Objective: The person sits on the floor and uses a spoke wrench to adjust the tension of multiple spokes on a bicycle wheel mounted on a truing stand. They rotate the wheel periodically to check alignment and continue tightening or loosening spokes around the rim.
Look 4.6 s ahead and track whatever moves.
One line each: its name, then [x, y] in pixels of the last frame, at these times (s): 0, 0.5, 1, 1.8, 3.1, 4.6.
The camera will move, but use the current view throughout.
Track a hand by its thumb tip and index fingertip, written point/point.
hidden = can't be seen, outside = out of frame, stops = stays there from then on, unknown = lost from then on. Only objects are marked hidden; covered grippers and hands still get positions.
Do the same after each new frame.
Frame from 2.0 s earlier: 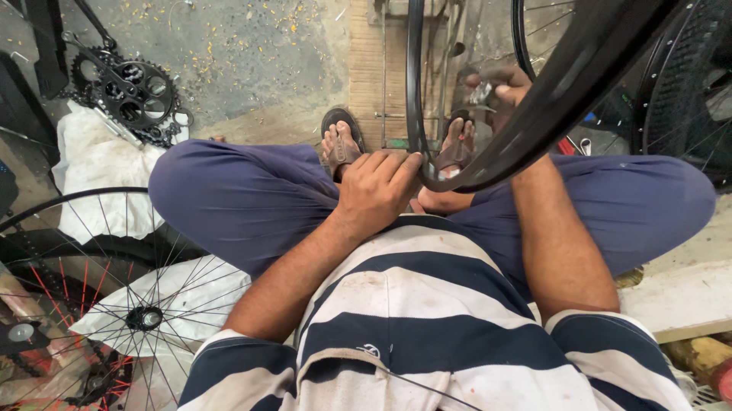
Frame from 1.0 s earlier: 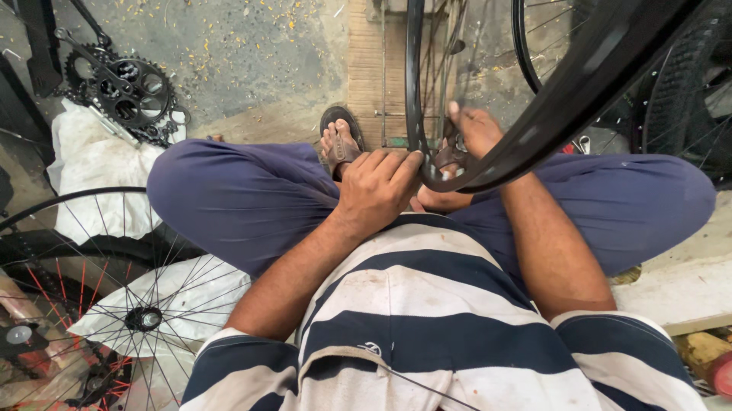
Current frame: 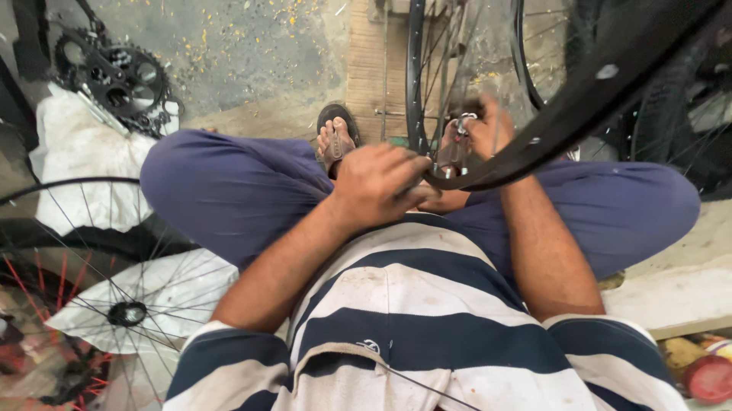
black spoked bicycle wheel: [515, 69] [566, 30] [564, 32] [563, 38] outside [545, 39]
round silver spoke wrench: [465, 123] [456, 111] [439, 102] hidden [445, 127] [432, 113]
left hand: [424, 179]/[424, 154] [460, 89]/[438, 38] [436, 75]/[442, 57] [442, 89]/[448, 74] [454, 134]/[446, 111] [433, 121]/[434, 94]
right hand: [466, 115]/[468, 102] [458, 107]/[459, 97] [434, 104]/[436, 88] [437, 110]/[438, 97] [448, 161]/[449, 152] [448, 165]/[449, 157]

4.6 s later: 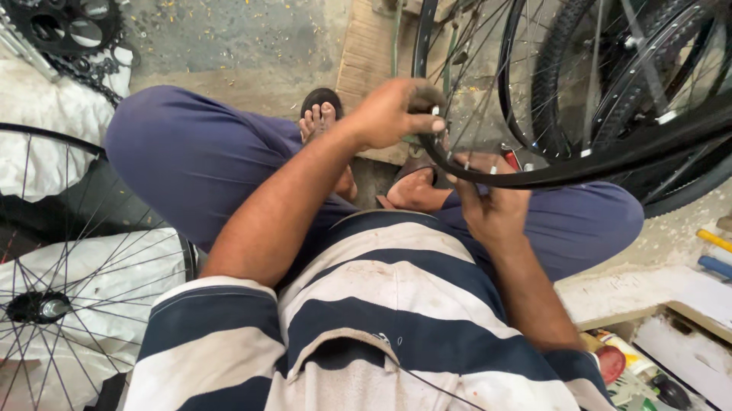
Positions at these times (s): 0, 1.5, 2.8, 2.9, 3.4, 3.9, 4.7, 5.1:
black spoked bicycle wheel: [560, 69] [562, 82] [551, 79] [550, 77] [554, 73] [554, 70] [555, 77] [549, 58]
round silver spoke wrench: [437, 118] [448, 144] [436, 122] [439, 124] [444, 126] [449, 129] [439, 121] [427, 125]
left hand: [438, 125]/[440, 100] [448, 145]/[461, 131] [437, 132]/[444, 107] [440, 135]/[446, 109] [462, 134]/[455, 105] [449, 127]/[441, 110] [452, 95]/[455, 76] [450, 86]/[451, 64]
right hand: [457, 170]/[461, 161] [475, 181]/[478, 172] [476, 172]/[494, 164] [476, 173]/[494, 165] [464, 170]/[467, 162] [460, 141]/[459, 116] [428, 134]/[444, 109] [435, 122]/[431, 104]

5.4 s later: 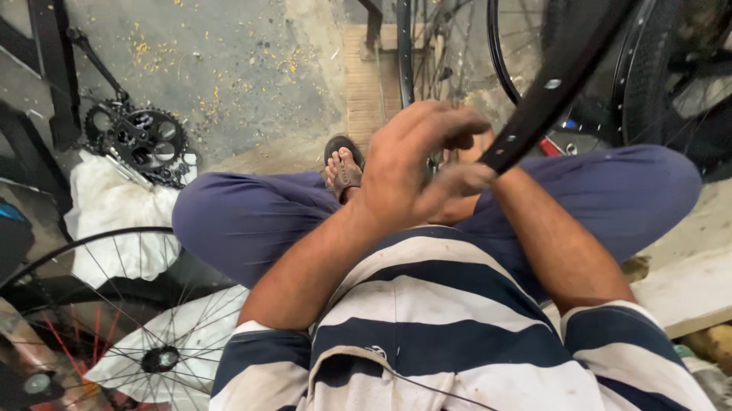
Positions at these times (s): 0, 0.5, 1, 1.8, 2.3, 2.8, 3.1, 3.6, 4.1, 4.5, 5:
black spoked bicycle wheel: [498, 63] [476, 91] [503, 81] [528, 54] [533, 47] outside outside [539, 24] [546, 37] [546, 40] [528, 21]
round silver spoke wrench: [435, 163] [463, 122] [464, 123] [448, 131] [447, 136] [445, 142] [444, 146] [457, 133] [440, 127] [445, 131] [452, 138]
left hand: [471, 158]/[462, 124] [419, 190]/[421, 162] [433, 191]/[434, 168] [447, 103]/[440, 89] [450, 126]/[441, 114] [456, 137]/[438, 119] [443, 159]/[461, 139] [432, 95]/[428, 81] [436, 101]/[432, 87] [443, 122]/[433, 108] [451, 149]/[449, 127]
right hand: [439, 129]/[434, 114] [462, 132]/[457, 125] [466, 128]/[459, 117] [453, 144]/[448, 119] [449, 167]/[457, 154] [447, 165]/[447, 162] [466, 175]/[467, 164] [461, 135]/[457, 112] [441, 137]/[442, 110] [443, 161]/[449, 143] [452, 165]/[456, 162]

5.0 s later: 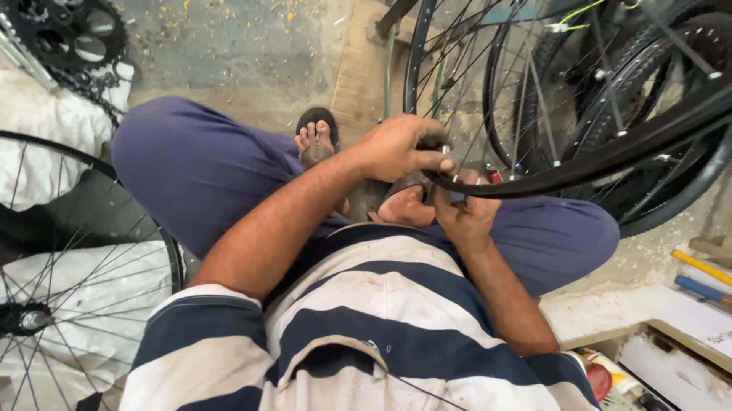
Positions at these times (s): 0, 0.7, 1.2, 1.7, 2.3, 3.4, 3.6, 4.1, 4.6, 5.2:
black spoked bicycle wheel: [549, 74] [540, 95] [546, 76] [562, 39] [554, 70] [536, 97] [533, 96] [532, 100] [533, 98] [536, 93]
round silver spoke wrench: [445, 153] [431, 148] [432, 147] [433, 146] [448, 159] [430, 142] [428, 143] [430, 146] [433, 143] [426, 125]
left hand: [442, 163]/[443, 142] [426, 161]/[443, 139] [445, 150]/[435, 124] [444, 155]/[438, 128] [445, 157]/[464, 140] [443, 147]/[428, 133] [439, 151]/[437, 136] [423, 149]/[435, 132] [441, 144]/[428, 123] [439, 148]/[428, 120]
right hand: [439, 178]/[446, 176] [454, 185]/[465, 180] [434, 176]/[440, 177] [437, 174]/[438, 170] [455, 187]/[461, 179] [435, 179]/[439, 171] stops

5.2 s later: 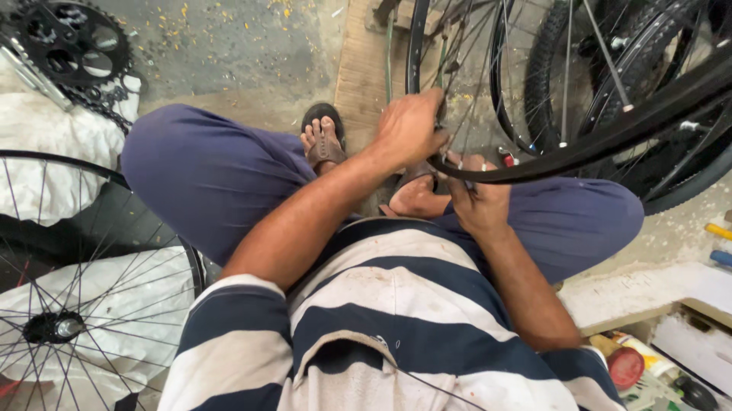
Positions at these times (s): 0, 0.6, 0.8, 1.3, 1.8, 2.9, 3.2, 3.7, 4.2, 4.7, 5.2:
black spoked bicycle wheel: [549, 69] [545, 74] [545, 73] [544, 68] [566, 26] [563, 23] [558, 59] [546, 75] [547, 74] [553, 61] [543, 73]
round silver spoke wrench: [434, 112] [424, 92] [429, 122] [438, 127] [439, 130] [436, 127] [435, 126] [437, 123] [434, 126] [457, 116] [432, 124]
left hand: [449, 134]/[435, 107] [438, 111]/[437, 86] [434, 129]/[435, 105] [448, 132]/[435, 101] [447, 139]/[439, 108] [434, 143]/[428, 119] [443, 106]/[439, 96] [439, 95]/[437, 85] [439, 97]/[435, 84] [440, 83]/[436, 61] [435, 99]/[435, 86]
right hand: [450, 167]/[452, 159] [465, 175]/[472, 161] [472, 176]/[482, 160] [450, 171]/[456, 155] [459, 172]/[457, 161] [456, 143]/[456, 120] [431, 128]/[431, 110] [440, 131]/[440, 112] [428, 139]/[434, 122] [460, 116]/[461, 100] [434, 129]/[434, 113]

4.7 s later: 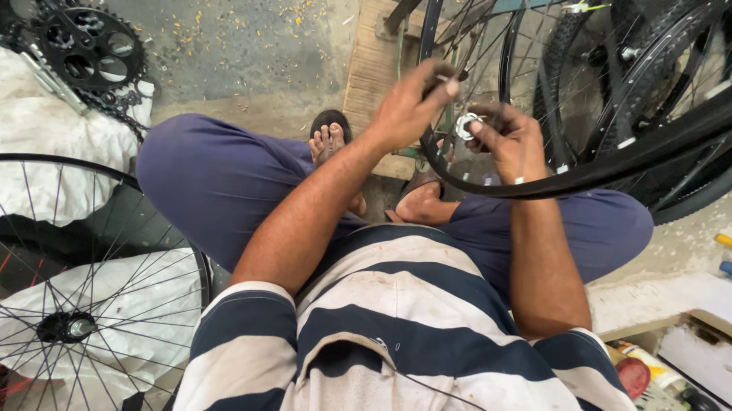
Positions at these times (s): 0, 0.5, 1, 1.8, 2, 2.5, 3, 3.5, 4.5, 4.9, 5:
black spoked bicycle wheel: [566, 74] [555, 85] [558, 81] outside outside outside outside [507, 8] [501, 97] stops
round silver spoke wrench: [468, 126] [442, 133] [437, 129] [430, 139] [418, 124] [420, 125] hidden hidden [469, 119] stops
left hand: [452, 93]/[448, 72] [447, 109]/[446, 96] [446, 118]/[446, 108] [436, 150]/[439, 135] [431, 135]/[422, 114] [426, 138]/[429, 116] [516, 114]/[513, 87] [415, 181]/[428, 152] [430, 187]/[439, 161] stops
right hand: [471, 126]/[472, 110] [445, 138]/[445, 122] [439, 137]/[446, 124] [441, 177]/[441, 167] [429, 169]/[429, 156] [438, 142]/[434, 135] [442, 109]/[443, 98] [469, 114]/[484, 109] [460, 119]/[467, 107] stops

